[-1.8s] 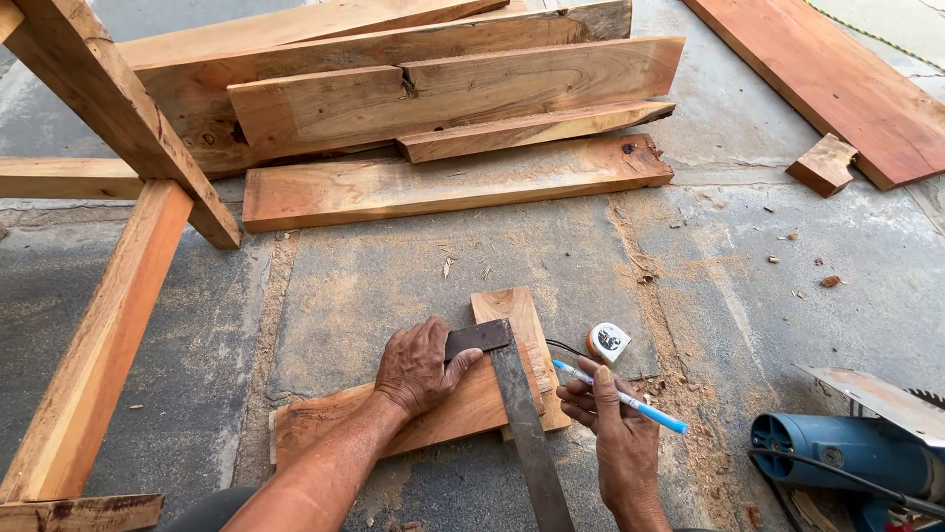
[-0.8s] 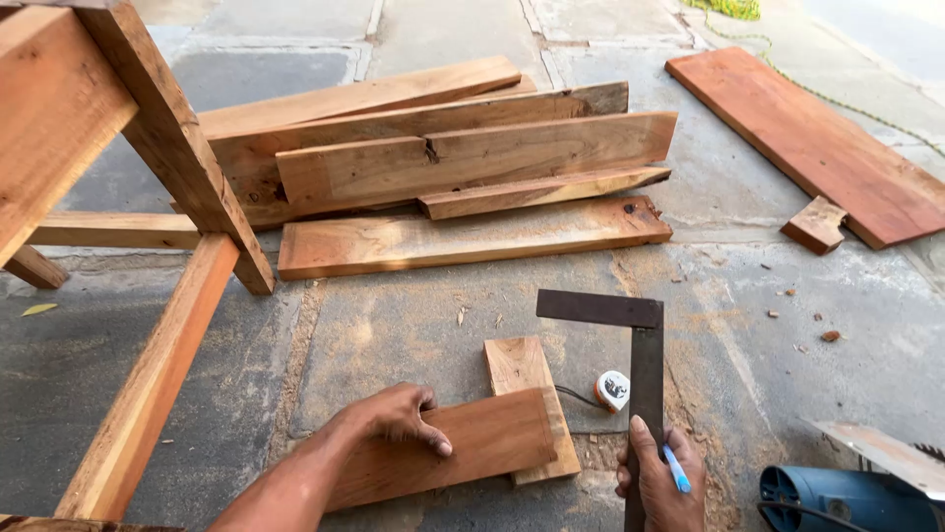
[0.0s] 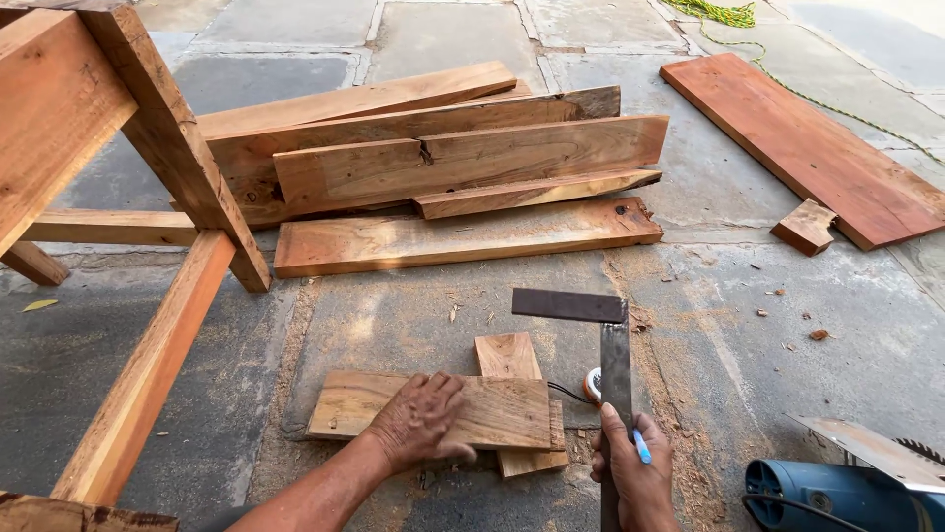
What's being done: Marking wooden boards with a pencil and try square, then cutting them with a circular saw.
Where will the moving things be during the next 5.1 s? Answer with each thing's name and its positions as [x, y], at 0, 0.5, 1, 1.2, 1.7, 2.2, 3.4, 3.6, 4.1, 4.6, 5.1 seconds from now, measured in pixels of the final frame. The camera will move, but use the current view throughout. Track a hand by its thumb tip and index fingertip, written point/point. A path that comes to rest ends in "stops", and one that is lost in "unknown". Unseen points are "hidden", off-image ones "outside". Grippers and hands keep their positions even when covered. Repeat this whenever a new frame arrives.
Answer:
short wooden board: [436, 412] [436, 432] [431, 436] [432, 436] [432, 437] [432, 441] [433, 440] [433, 440] [434, 440] [428, 427] [420, 404]
metal try square: [616, 362] [595, 384] [575, 373] [575, 373] [575, 373] [575, 373] [575, 373] [575, 373] [575, 373] [585, 371] [593, 355]
blue pen: [639, 443] [622, 442] [652, 438] [630, 461] [621, 454] [615, 453] [618, 452] [618, 452] [619, 451] [623, 443] [620, 438]
left hand: [463, 445]/[454, 386] [470, 457]/[445, 398] [464, 468]/[449, 419] [463, 467]/[450, 418] [462, 468]/[450, 419] [463, 470]/[449, 422] [464, 471]/[451, 421] [464, 471]/[452, 420] [464, 471]/[451, 421] [466, 434]/[439, 394] [473, 380]/[439, 342]
right hand: [608, 407]/[610, 423] [604, 424]/[615, 421] [625, 419]/[637, 381] [595, 429]/[582, 417] [564, 424]/[568, 415] [560, 425]/[563, 420] [561, 425]/[565, 420] [561, 425]/[565, 419] [563, 426]/[565, 421] [610, 417]/[612, 407] [593, 435]/[629, 406]

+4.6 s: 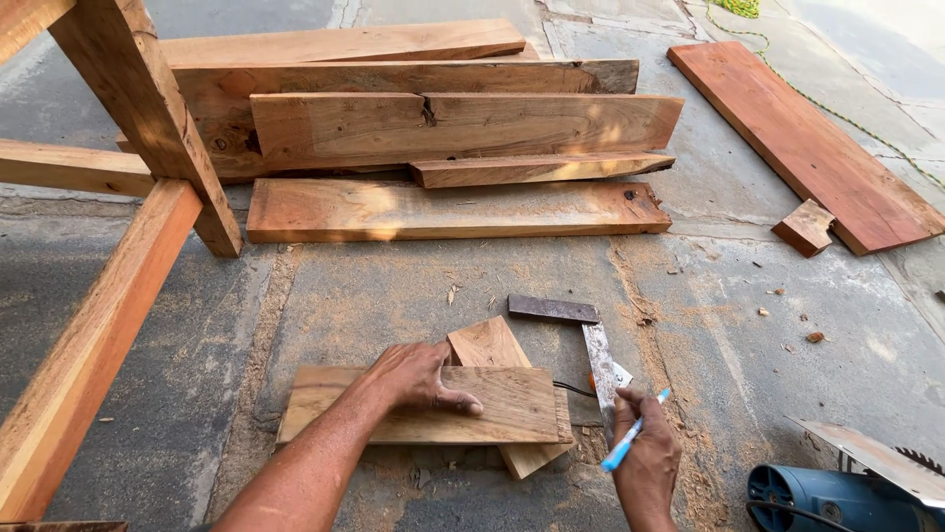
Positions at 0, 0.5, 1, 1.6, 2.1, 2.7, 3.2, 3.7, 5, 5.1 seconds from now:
short wooden board: [425, 406] [419, 382] [414, 376] stops
metal try square: [600, 358] [606, 340] [607, 352] [512, 377] [518, 368] [522, 366] [527, 362] [528, 364] [519, 365] [518, 366]
blue pen: [633, 432] [627, 426] [664, 412] [587, 412] [578, 407] [573, 414] [568, 415] [569, 413] [578, 374] [574, 372]
left hand: [472, 416]/[439, 372] [484, 361]/[443, 318] [545, 430]/[563, 399] [474, 459]/[496, 407] [480, 444]/[513, 404] [461, 443]/[521, 401] [468, 444]/[528, 402] [467, 444]/[527, 403] [471, 453]/[517, 402] [471, 453]/[518, 402]
right hand: [622, 405]/[622, 394] [601, 422]/[637, 394] [616, 390]/[656, 367] [568, 396]/[570, 370] [554, 396]/[554, 372] [553, 403]/[554, 379] [552, 400]/[557, 377] [552, 401]/[557, 379] [549, 360]/[552, 349] [547, 361]/[548, 349]

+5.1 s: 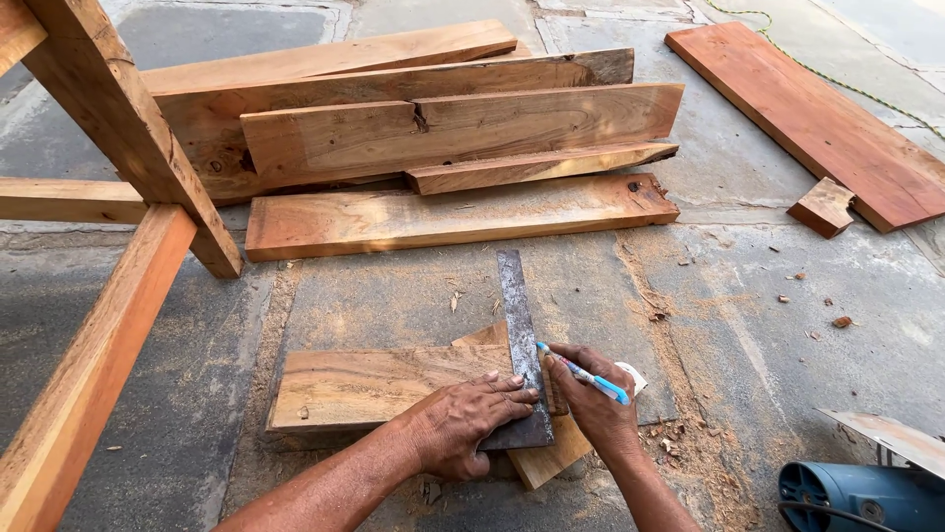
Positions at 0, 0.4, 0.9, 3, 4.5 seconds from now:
short wooden board: [413, 384] [413, 384] [413, 384] [413, 384] [386, 351]
metal try square: [524, 369] [527, 371] [528, 372] [290, 278] [277, 289]
blue pen: [583, 372] [621, 392] [595, 397] hidden hidden
blue circular saw: [874, 485] [874, 485] [874, 485] [880, 452] [639, 424]
left hand: [482, 460]/[527, 406] [483, 457]/[530, 406] [477, 455]/[530, 407] [405, 336]/[364, 309] [431, 413]/[451, 314]
right hand: [554, 362]/[556, 349] [577, 400]/[578, 395] [565, 391]/[561, 373] [894, 482]/[873, 487] [713, 423]/[664, 432]

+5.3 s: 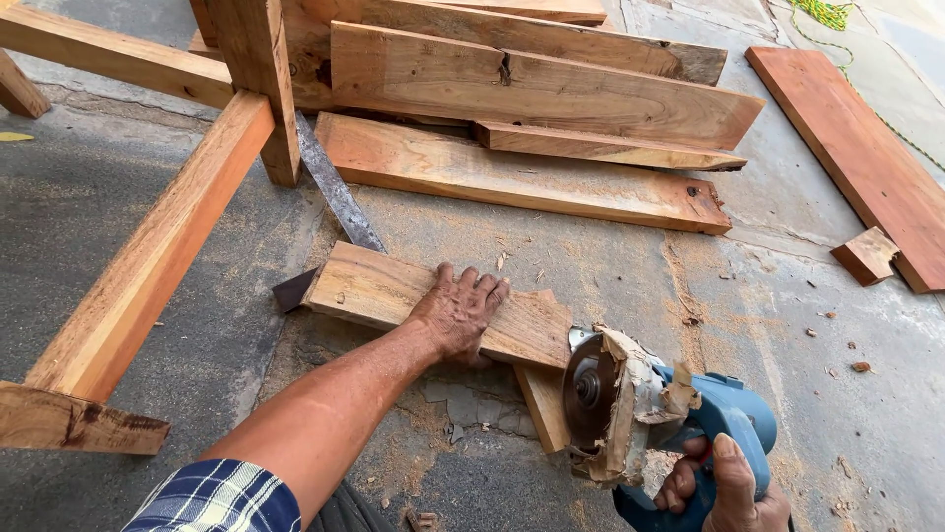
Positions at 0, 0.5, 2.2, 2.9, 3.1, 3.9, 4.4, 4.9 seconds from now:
blue circular saw: [672, 426] [692, 430] [726, 431] [687, 426] [680, 430] [675, 418] stops
left hand: [485, 363]/[500, 280] [475, 358]/[501, 283] [473, 364]/[496, 280] [466, 354]/[513, 280] [463, 349]/[510, 276] stops
right hand: [728, 436]/[699, 446] [793, 447]/[745, 437] [850, 496]/[801, 471] [763, 460]/[720, 445] [745, 458]/[708, 451] [721, 445]/[700, 452] [716, 439]/[694, 449] [718, 435]/[692, 440]

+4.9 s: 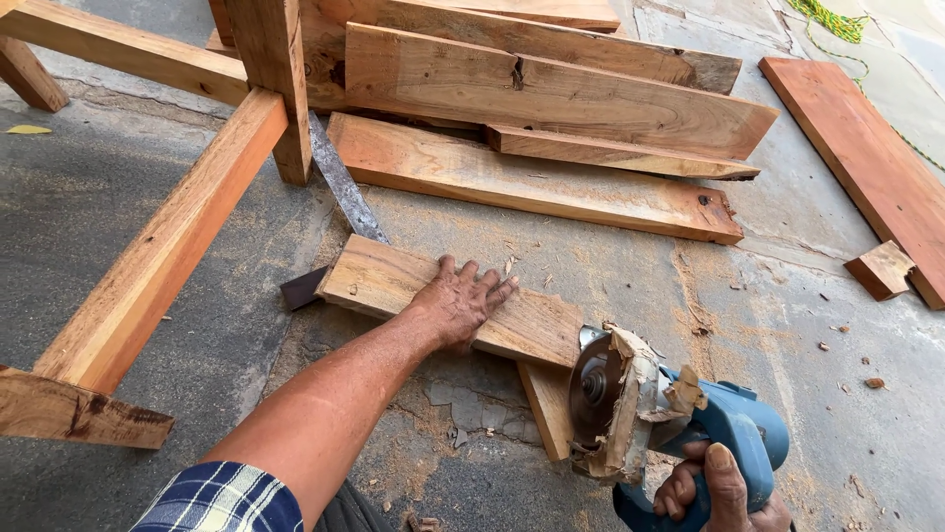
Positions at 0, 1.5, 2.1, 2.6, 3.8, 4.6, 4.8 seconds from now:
blue circular saw: [676, 423] [669, 416] [674, 408] [674, 406] [667, 388] [658, 377] [658, 376]
right hand: [721, 446]/[694, 452] [719, 435]/[696, 444] [725, 437]/[698, 445] [723, 432]/[703, 445] [717, 414]/[696, 423] [705, 385]/[692, 403] [706, 383]/[694, 401]

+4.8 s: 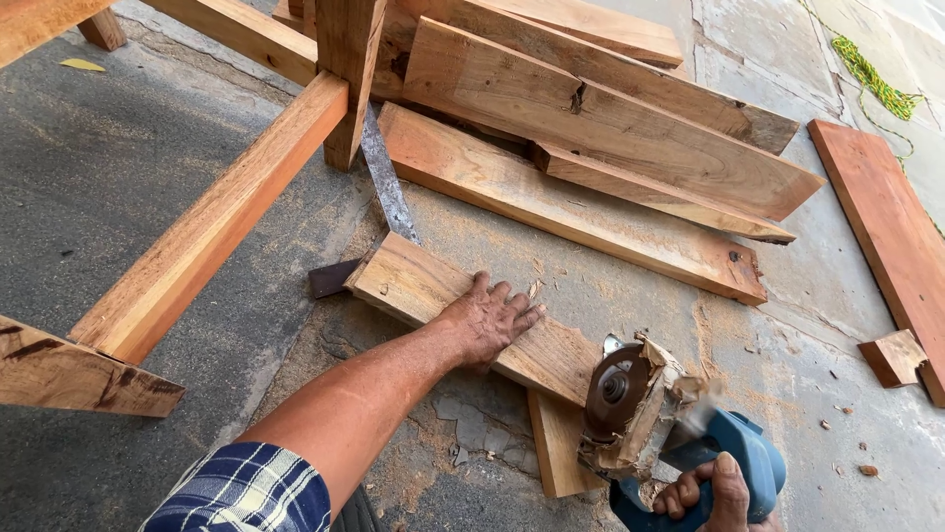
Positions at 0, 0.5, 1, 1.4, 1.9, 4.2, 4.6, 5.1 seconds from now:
blue circular saw: [679, 436] [680, 432] [680, 432] [680, 432] [716, 469] hidden [732, 504] [738, 502]
left hand: [483, 372]/[539, 308] [482, 371]/[538, 309] [485, 356]/[539, 308] [485, 358]/[540, 310] [482, 351]/[538, 316] [504, 402]/[524, 303] stops
right hand: [730, 456]/[712, 470] [728, 448]/[711, 463] [729, 449]/[710, 462] [732, 452]/[706, 451] [816, 501]/[763, 487] unknown

